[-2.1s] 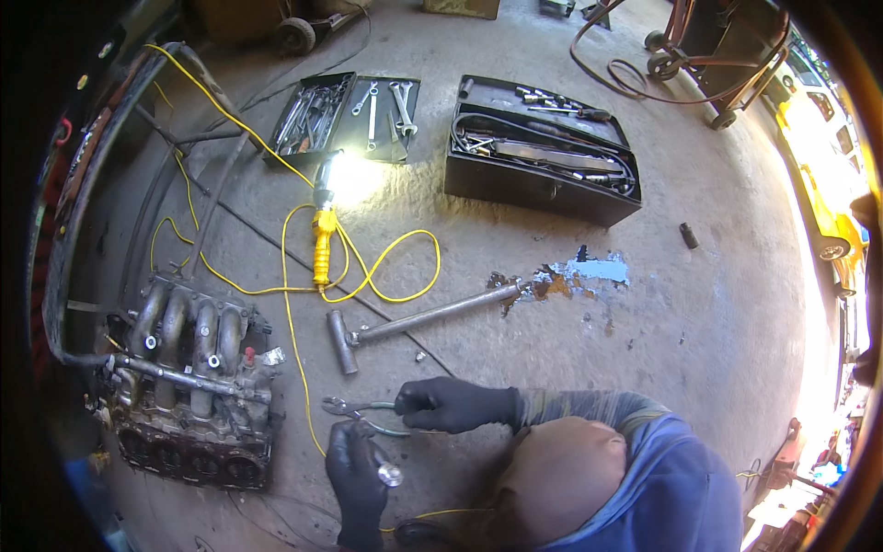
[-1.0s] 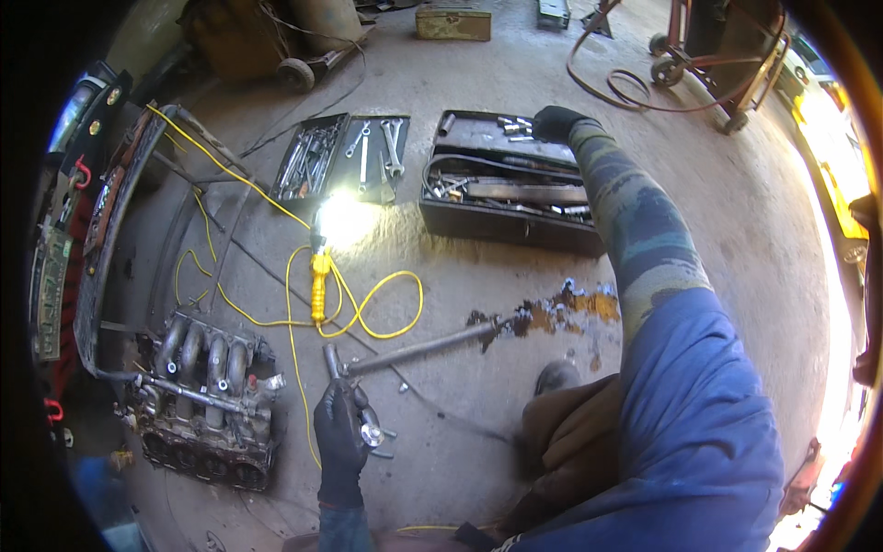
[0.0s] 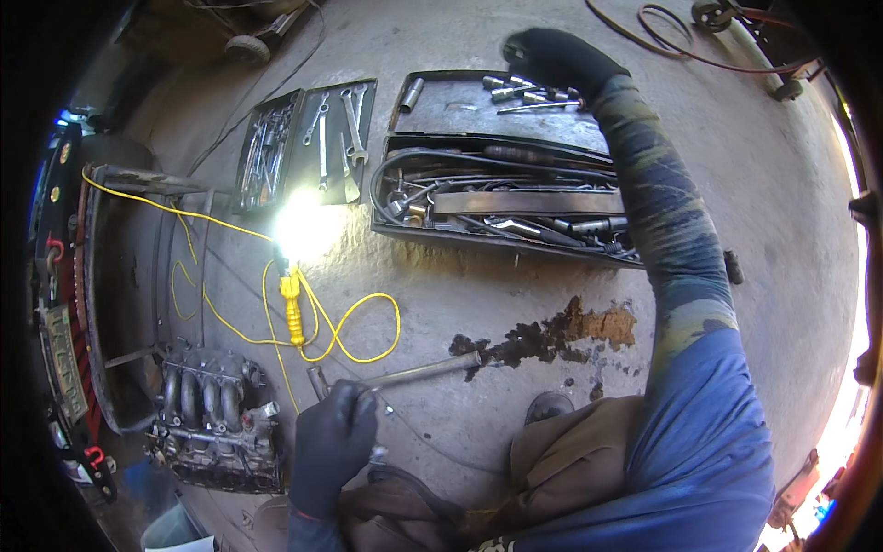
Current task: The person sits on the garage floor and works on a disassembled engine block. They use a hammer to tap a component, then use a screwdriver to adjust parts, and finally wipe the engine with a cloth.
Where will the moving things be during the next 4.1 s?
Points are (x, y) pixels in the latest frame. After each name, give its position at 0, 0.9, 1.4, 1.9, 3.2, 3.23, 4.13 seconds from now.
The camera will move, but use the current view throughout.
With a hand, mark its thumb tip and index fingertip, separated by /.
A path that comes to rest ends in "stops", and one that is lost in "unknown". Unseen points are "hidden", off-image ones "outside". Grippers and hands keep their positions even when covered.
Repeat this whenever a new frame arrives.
black and orange screwdriver: (552, 105) (582, 100) hidden hidden hidden hidden (467, 354)
crumpled silver squeeze tube: (377, 453) (351, 474) (333, 427) (376, 386) (385, 384) (384, 381) (382, 410)
left hand: (369, 399)/(363, 405) (355, 436)/(351, 441) (336, 399)/(321, 384) (314, 363)/(329, 366) (324, 363)/(320, 364) (325, 362)/(321, 362) (368, 377)/(378, 376)
right hand: (509, 67)/(511, 56) (495, 100)/(499, 93) (383, 195)/(371, 174) (377, 394)/(376, 392) (384, 395)/(377, 386) (384, 394)/(377, 385) (398, 420)/(377, 412)

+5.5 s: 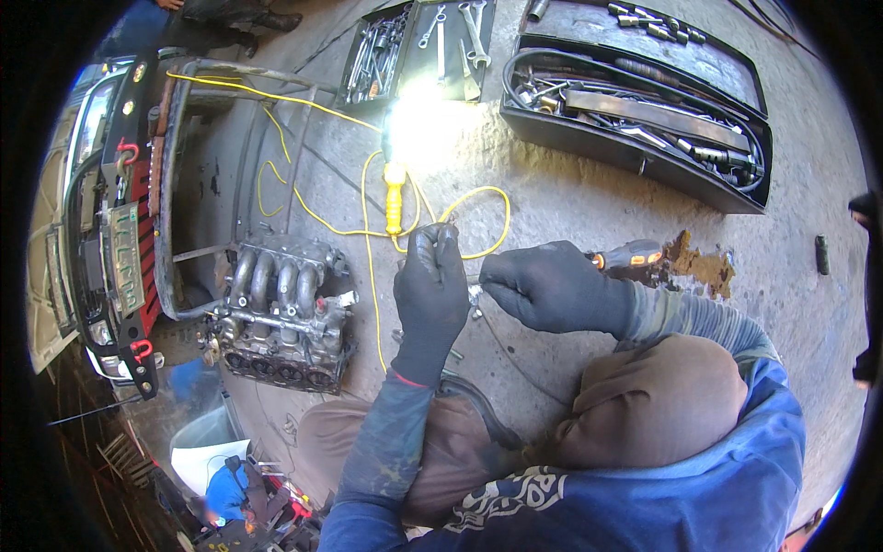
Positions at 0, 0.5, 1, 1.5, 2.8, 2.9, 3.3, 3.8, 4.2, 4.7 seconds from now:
black and orange screwdriver: (607, 259) (560, 281) (658, 307) (567, 213) stops
crumpled silver squeeze tube: (475, 297) (515, 331) (550, 362) (537, 367) (546, 241) (548, 242) (508, 276) (518, 279) (563, 227) (537, 231)
left hand: (446, 236)/(449, 238) (469, 246)/(479, 253) (448, 253)/(452, 264) (463, 259)/(465, 275) (511, 281)/(506, 290) (512, 274)/(512, 282) (492, 252)/(499, 262) (484, 245)/(488, 252) (495, 248)/(487, 250) (530, 225)/(549, 218)
right hand: (492, 295)/(494, 287) (490, 359)/(488, 347) (559, 302)/(562, 298) (552, 357)/(547, 351) (579, 217)/(573, 228) (578, 221)/(573, 231) (523, 270)/(526, 281) (528, 264)/(525, 270) (588, 219)/(578, 226) (572, 230)/(554, 238)

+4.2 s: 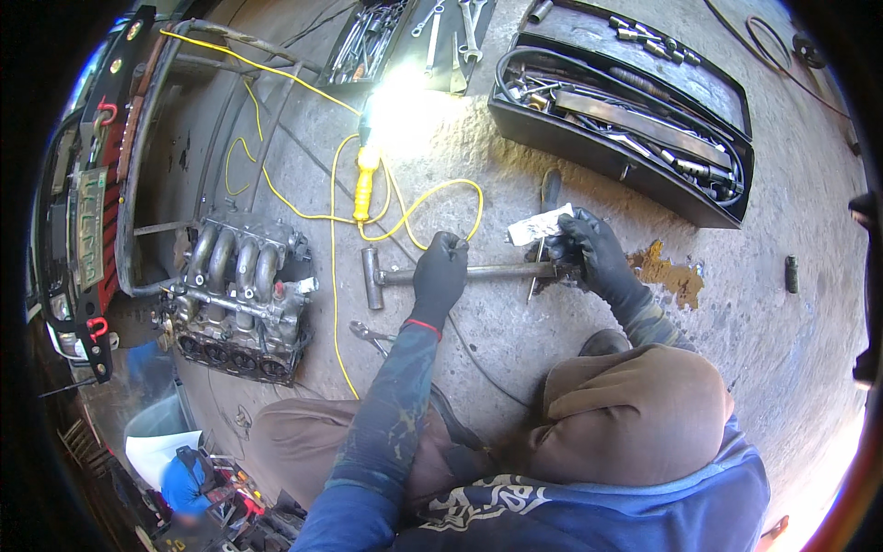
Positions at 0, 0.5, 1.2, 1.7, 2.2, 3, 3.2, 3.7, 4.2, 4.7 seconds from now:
black and orange screwdriver: (548, 204) (548, 204) (548, 204) (548, 204) (550, 197) (494, 252) (466, 267) (480, 257) (494, 294) (499, 296)
crumpled silver squeeze tube: (539, 225) (511, 226) (496, 233) (478, 297) (433, 293) (426, 274) (425, 270) (433, 295) (467, 303) (481, 280)
left hand: (463, 243)/(455, 245) (504, 221)/(523, 216) (474, 219)/(497, 214) (474, 318)/(462, 282) (434, 297)/(448, 295) (426, 268)/(433, 264) (436, 273)/(440, 267) (429, 272)/(449, 272) (467, 305)/(481, 307) (462, 274)/(488, 266)
right hand: (564, 219)/(553, 226) (546, 229)/(527, 237) (521, 242)/(505, 252) (492, 282)/(499, 294) (552, 263)/(542, 254) (514, 271)/(502, 266) (490, 288)/(469, 271) (484, 284)/(468, 254) (482, 306)/(470, 278) (474, 308)/(466, 275)

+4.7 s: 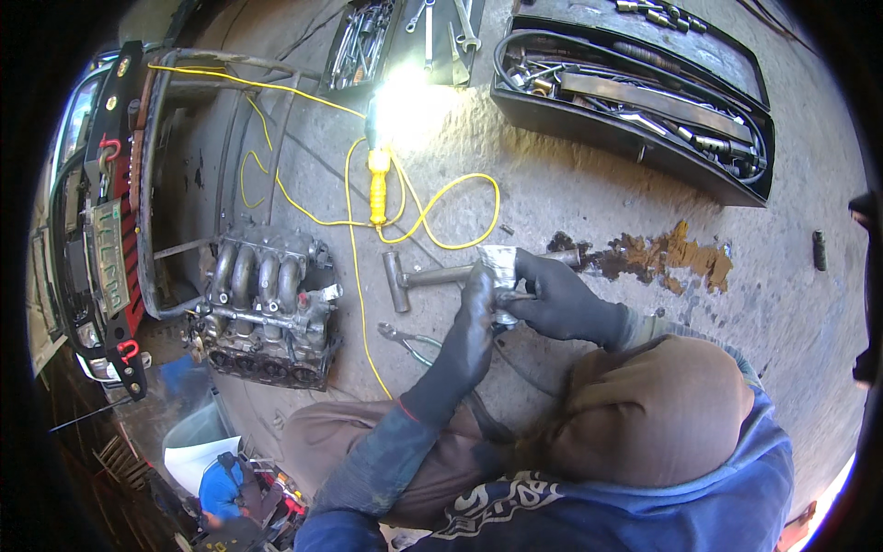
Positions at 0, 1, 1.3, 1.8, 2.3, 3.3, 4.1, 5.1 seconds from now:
black and orange screwdriver: (519, 295) (498, 265) (610, 273) (485, 267) (496, 263) (646, 190) stops
crumpled silver squeeze tube: (499, 280) (463, 294) (467, 297) (461, 279) (458, 296) (491, 252) (493, 243) (551, 214)
left hand: (480, 274)/(508, 263) (451, 261)/(474, 270) (456, 265)/(477, 275) (464, 285)/(467, 272) (434, 249)/(466, 274) (467, 216)/(488, 233) (468, 223)/(479, 241) (424, 240)/(424, 247)
right hand: (495, 307)/(486, 273) (504, 280)/(488, 260) (504, 283)/(485, 262) (494, 290)/(485, 274) (507, 248)/(502, 264) (514, 253)/(491, 234) (530, 248)/(493, 244) (623, 186)/(591, 171)

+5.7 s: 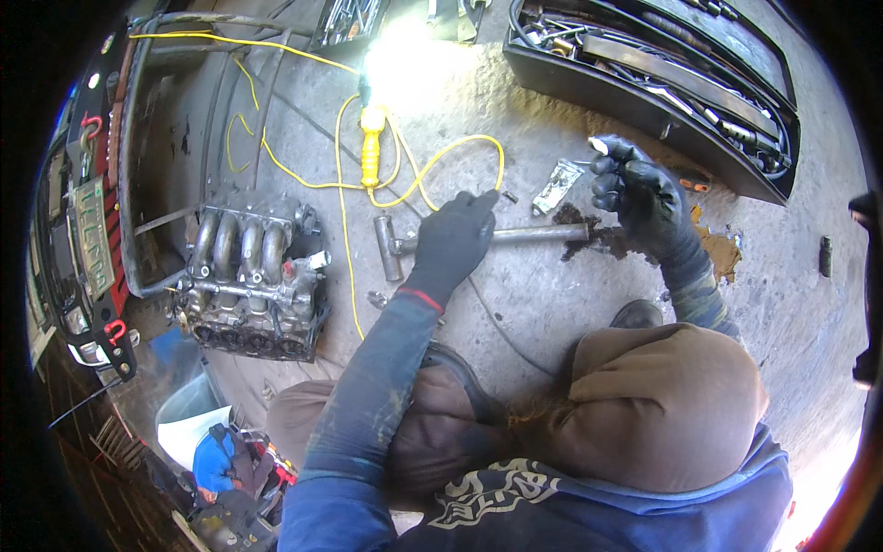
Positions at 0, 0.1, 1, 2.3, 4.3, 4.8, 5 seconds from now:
small dark metal part: (509, 197) (507, 199) (476, 216) (491, 213) (510, 234) (507, 226) (502, 225)
left hand: (489, 221)/(490, 201) (503, 215)/(509, 195) (466, 215)/(476, 219) (479, 218)/(483, 213) (501, 234)/(501, 235) (499, 222)/(500, 234) (492, 223)/(496, 235)
right hand: (634, 163)/(600, 143) (633, 163)/(597, 143) (535, 275)/(503, 180) (538, 264)/(505, 196) (521, 253)/(514, 220) (532, 254)/(517, 214) (542, 255)/(517, 213)

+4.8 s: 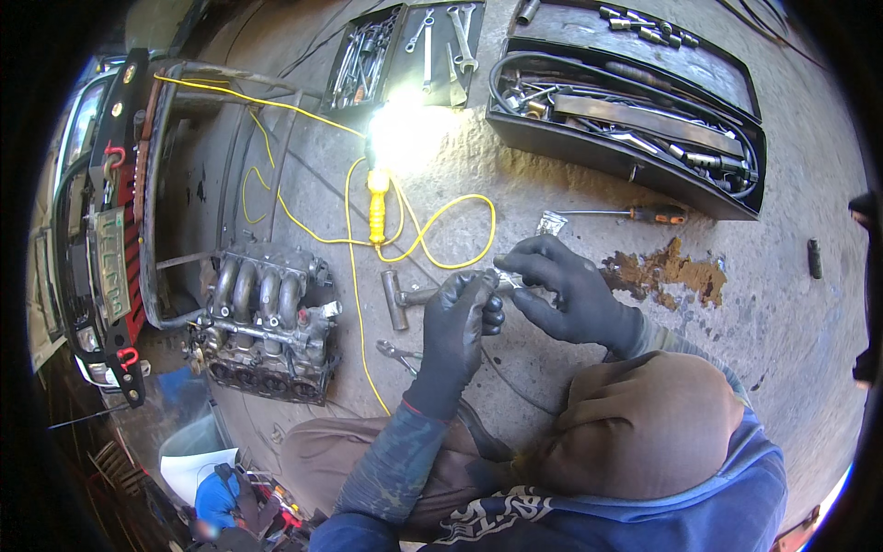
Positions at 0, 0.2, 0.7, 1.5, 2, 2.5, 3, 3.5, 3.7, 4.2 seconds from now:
small dark metal part: (494, 275) (490, 274) (493, 274) (493, 272) (487, 269) (478, 258) (431, 260) (269, 409) (310, 396) (324, 380)
left hand: (488, 272)/(490, 283) (482, 274)/(487, 283) (488, 275)/(487, 282) (488, 274)/(489, 269) (477, 273)/(478, 262) (464, 266)/(462, 252) (407, 270)/(408, 255) (267, 414)/(265, 410) (309, 402)/(310, 399) (327, 388)/(323, 386)
right hand: (517, 298)/(502, 264) (528, 299)/(502, 263) (534, 297)/(503, 266) (537, 308)/(503, 260) (533, 307)/(502, 255) (543, 281)/(492, 266) (600, 256)/(546, 226) (602, 193)/(565, 143) (502, 219)/(487, 157) (433, 322)/(405, 271)

